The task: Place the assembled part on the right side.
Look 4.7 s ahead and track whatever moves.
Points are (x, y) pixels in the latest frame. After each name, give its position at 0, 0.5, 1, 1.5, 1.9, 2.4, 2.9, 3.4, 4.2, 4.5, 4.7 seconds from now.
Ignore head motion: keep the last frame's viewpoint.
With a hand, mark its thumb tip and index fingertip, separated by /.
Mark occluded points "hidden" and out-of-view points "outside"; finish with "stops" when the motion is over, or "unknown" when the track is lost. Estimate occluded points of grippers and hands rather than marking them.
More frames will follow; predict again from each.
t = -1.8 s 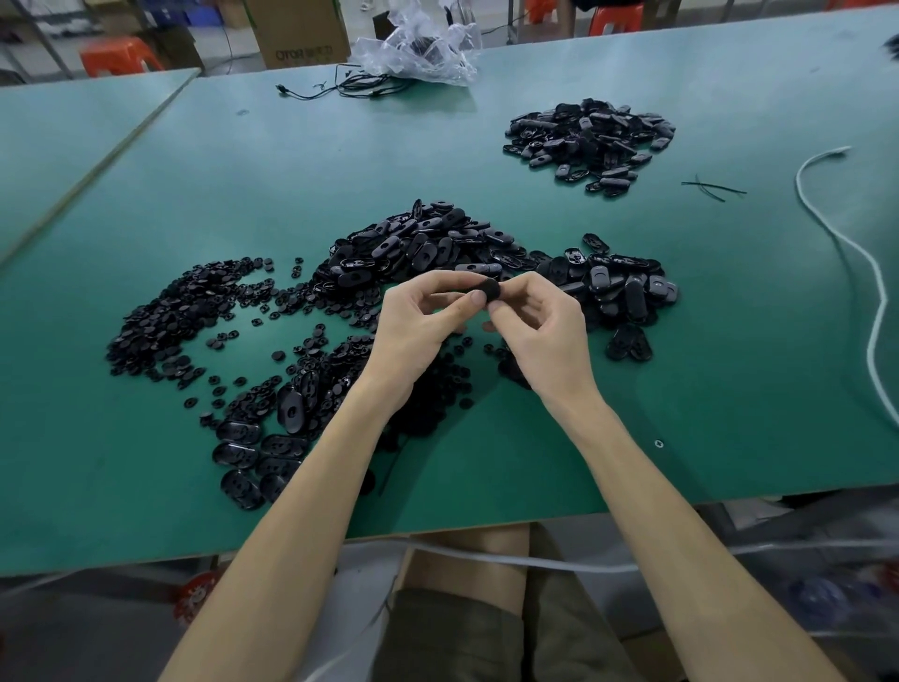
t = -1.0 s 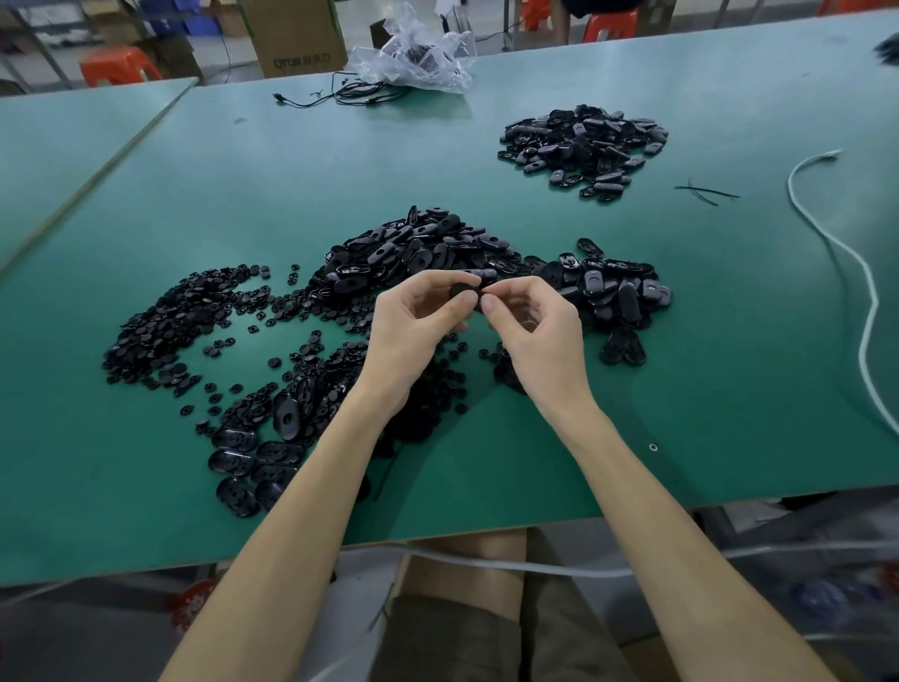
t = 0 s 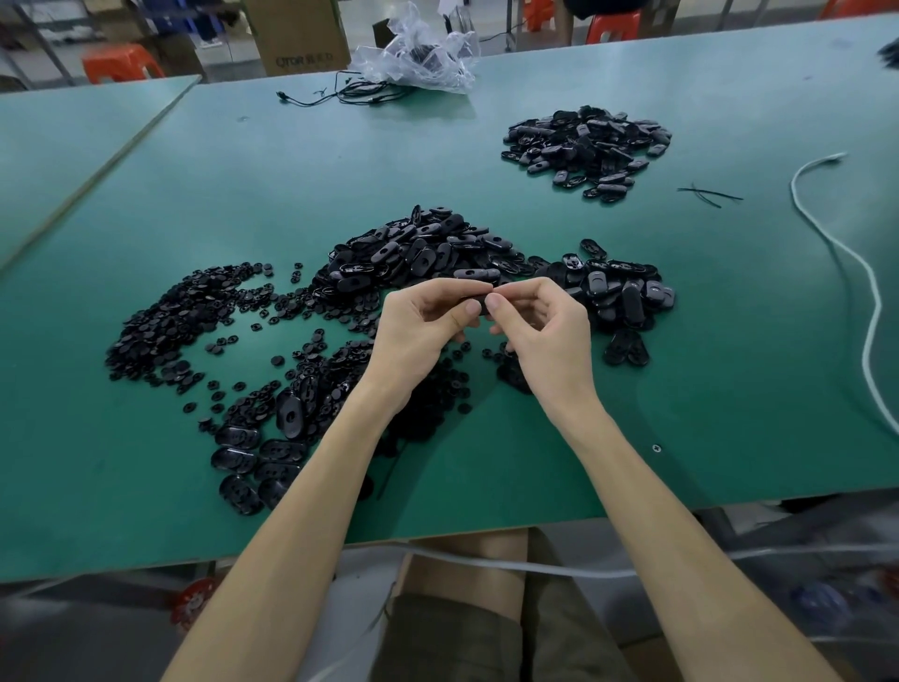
black oval plastic part: (483, 301) (487, 302) (476, 309) (482, 300) (482, 304) (568, 306) hidden hidden hidden hidden hidden
left hand: (474, 307)/(482, 289) (481, 314)/(485, 295) (469, 319)/(480, 303) (476, 310)/(482, 290) (467, 298)/(474, 282) (490, 321)/(474, 286) (459, 318)/(466, 288) (453, 314)/(456, 294) (406, 304)/(393, 307) (434, 298)/(416, 299) (425, 285)/(437, 278)
right hand: (489, 298)/(496, 297) (497, 297)/(499, 300) (487, 309)/(486, 308) (495, 309)/(486, 288) (502, 307)/(483, 290) (560, 303)/(591, 265) (528, 312)/(521, 282) (512, 327)/(504, 297) (506, 312)/(503, 297) stops

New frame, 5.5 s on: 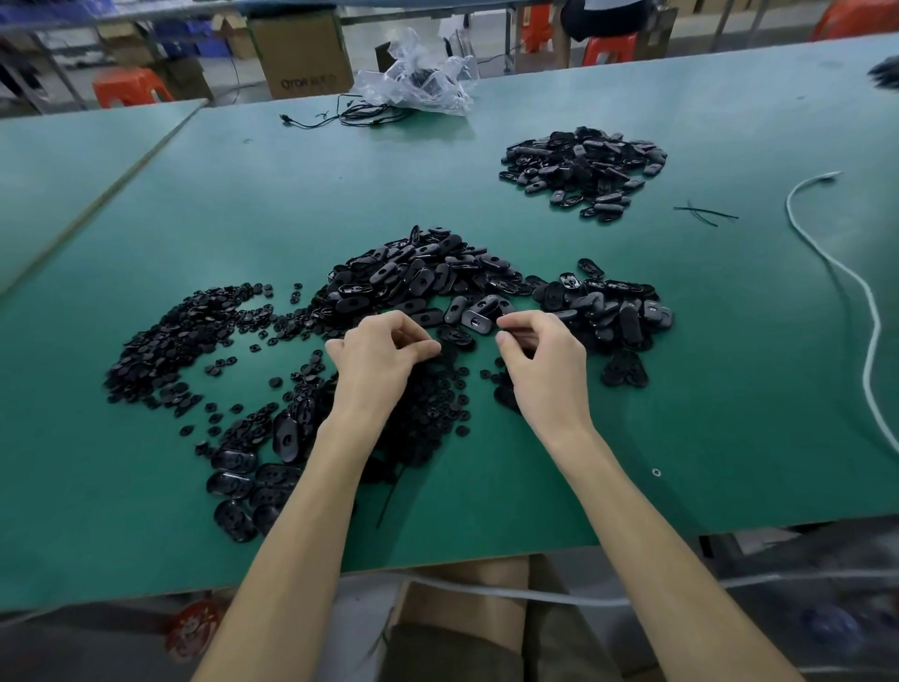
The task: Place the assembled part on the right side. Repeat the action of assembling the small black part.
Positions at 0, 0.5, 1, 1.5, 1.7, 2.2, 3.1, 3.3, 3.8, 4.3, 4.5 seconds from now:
black oval plastic part: (506, 330) (492, 334) (490, 319) (487, 322) (482, 324) (479, 327) (466, 313) (473, 313) (478, 320) (467, 329) (479, 319)
left hand: (443, 340)/(429, 344) (459, 322)/(454, 322) (470, 330)/(462, 324) (471, 330)/(469, 321) (470, 332)/(464, 325) (471, 334)/(464, 330) (466, 317)/(465, 303) (471, 324)/(480, 289) (473, 329)/(478, 310) (466, 336)/(478, 321) (472, 330)/(475, 312)
right hand: (506, 332)/(500, 320) (511, 325)/(507, 318) (504, 333)/(499, 317) (499, 333)/(492, 321) (494, 339)/(487, 319) (486, 344)/(480, 322) (489, 316)/(489, 304) (491, 315)/(488, 306) (490, 320)/(488, 322) (482, 330)/(482, 332) (491, 322)/(490, 317)

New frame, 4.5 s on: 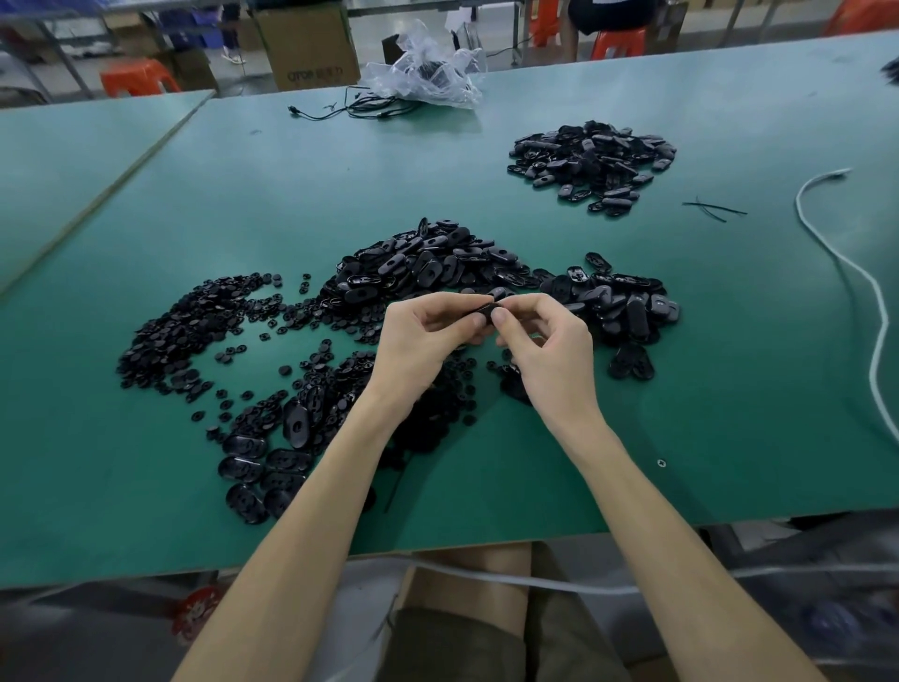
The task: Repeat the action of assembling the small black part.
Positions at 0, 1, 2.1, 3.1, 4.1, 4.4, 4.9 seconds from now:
black oval plastic part: (486, 311) (572, 322) hidden hidden hidden hidden hidden
left hand: (479, 321)/(482, 303) (490, 338)/(494, 309) (451, 313)/(457, 307) (386, 318)/(379, 320) (408, 353)/(403, 348) (424, 328)/(423, 330) (468, 318)/(464, 305)
right hand: (498, 313)/(497, 309) (560, 320)/(593, 277) (508, 323)/(506, 309) stops

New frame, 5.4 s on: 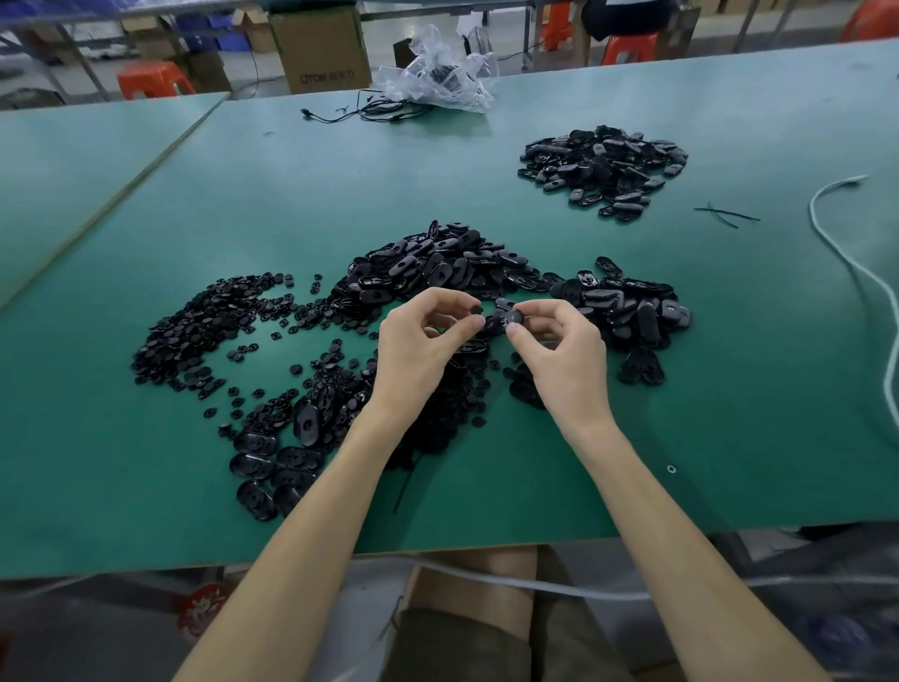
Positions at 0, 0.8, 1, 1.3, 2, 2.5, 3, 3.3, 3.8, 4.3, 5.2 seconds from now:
black oval plastic part: (506, 319) (499, 324) (496, 324) (496, 322) (491, 323) (492, 323) (488, 326) (486, 326) (489, 320) (482, 315) (482, 314)
left hand: (481, 320)/(474, 310) (485, 332)/(484, 327) (483, 331)/(482, 326) (485, 331)/(482, 328) (481, 324)/(477, 322) (476, 322)/(474, 322) (471, 325)/(473, 326) (472, 324)/(473, 328) (480, 319)/(468, 312) (469, 306)/(472, 305) (474, 312)/(487, 296)
right hand: (510, 323)/(517, 310) (501, 332)/(507, 328) (498, 331)/(507, 327) (496, 333)/(507, 328) (500, 330)/(504, 327) (499, 332)/(503, 326) (499, 330)/(501, 325) (497, 328)/(501, 323) (502, 321)/(505, 316) (497, 319)/(503, 317) (474, 336)/(495, 340)

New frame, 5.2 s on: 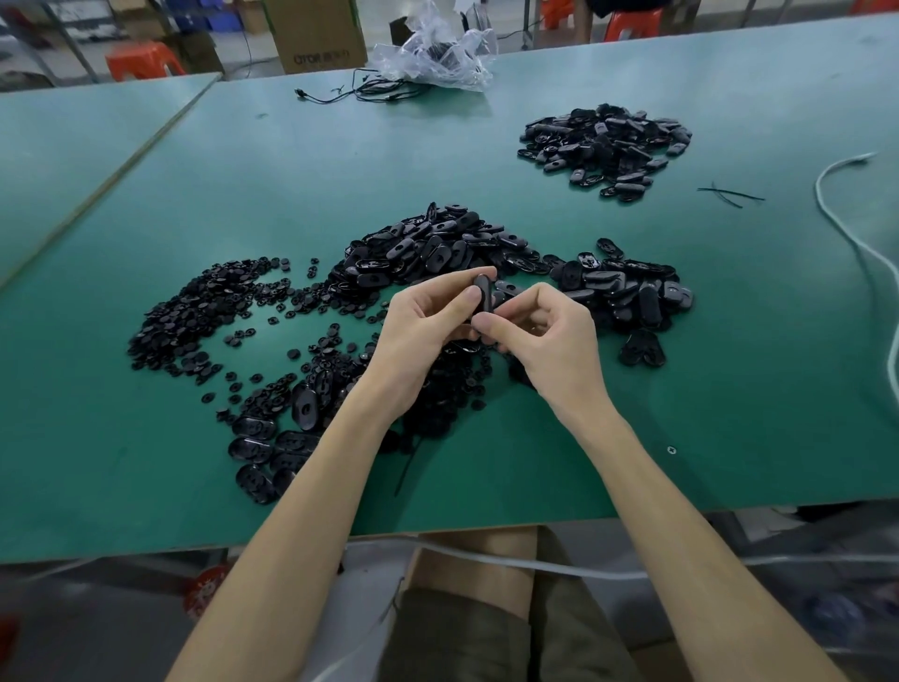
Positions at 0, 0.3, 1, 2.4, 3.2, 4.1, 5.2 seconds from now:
black oval plastic part: (482, 295) (475, 294) (494, 302) (487, 303) (586, 308) hidden hidden
left hand: (473, 293)/(487, 278) (468, 293)/(480, 276) (484, 310)/(496, 290) (484, 309)/(492, 290) (465, 318)/(469, 299) (442, 288)/(444, 287) (459, 313)/(447, 317)
right hand: (474, 318)/(496, 322) (503, 291)/(508, 296) (505, 299)/(509, 306) (503, 304)/(493, 297) (572, 303)/(607, 263) (509, 314)/(494, 300) (512, 307)/(503, 294)

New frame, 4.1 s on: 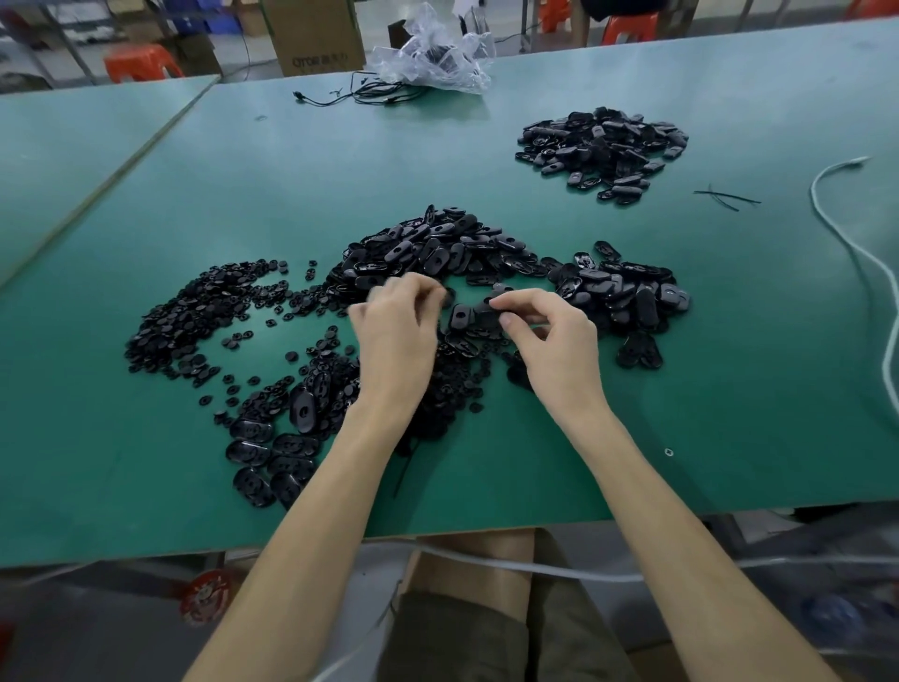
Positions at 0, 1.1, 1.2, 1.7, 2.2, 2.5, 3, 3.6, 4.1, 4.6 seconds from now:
black oval plastic part: (490, 314) (493, 306) (493, 305) (497, 300) (496, 304) (500, 299) (489, 301) (482, 296) (495, 296) (483, 300)
left hand: (440, 292)/(442, 291) (457, 317)/(445, 321) (457, 317)/(444, 322) (455, 302)/(450, 302) (468, 300)/(468, 291) (473, 303)/(471, 296) (472, 303)/(463, 288) (479, 303)/(480, 282) (483, 315)/(477, 296) (485, 315)/(473, 306)
right hand: (507, 318)/(492, 304) (510, 311)/(502, 298) (511, 309)/(505, 295) (506, 310)/(509, 288) (518, 301)/(509, 296) (515, 308)/(510, 293) (496, 308)/(504, 304) (489, 307)/(490, 313) (500, 314)/(498, 282) (496, 318)/(483, 278)

